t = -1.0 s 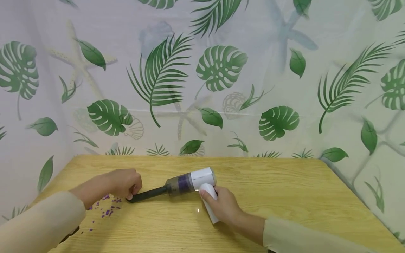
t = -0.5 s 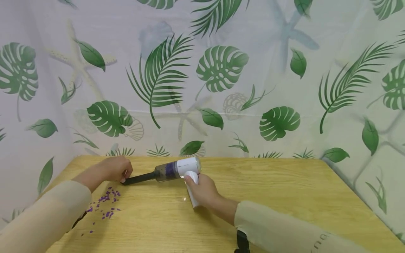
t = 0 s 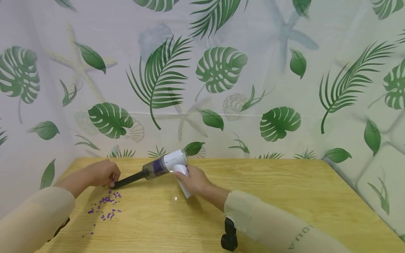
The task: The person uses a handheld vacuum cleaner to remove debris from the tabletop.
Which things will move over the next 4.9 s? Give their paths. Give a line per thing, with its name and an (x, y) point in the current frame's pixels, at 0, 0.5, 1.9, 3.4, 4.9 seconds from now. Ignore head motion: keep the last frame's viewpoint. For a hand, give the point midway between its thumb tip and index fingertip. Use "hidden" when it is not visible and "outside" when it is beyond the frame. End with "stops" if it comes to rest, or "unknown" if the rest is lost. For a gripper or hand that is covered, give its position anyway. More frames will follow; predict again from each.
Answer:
white handheld vacuum cleaner with black nozzle: (161, 166) (166, 168) (167, 171) (161, 179) (139, 217)
left hand: (128, 180) (131, 184) (129, 189) (120, 199) (88, 228)
right hand: (188, 169) (193, 171) (194, 173) (189, 179) (172, 228)

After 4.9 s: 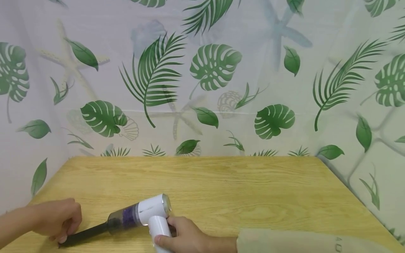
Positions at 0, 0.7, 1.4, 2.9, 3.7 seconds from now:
white handheld vacuum cleaner with black nozzle: (133, 216) (121, 210) (185, 182) (217, 164) (207, 173)
left hand: (82, 228) (79, 214) (146, 184) (177, 165) (164, 171)
right hand: (167, 226) (154, 222) (210, 192) (237, 173) (228, 183)

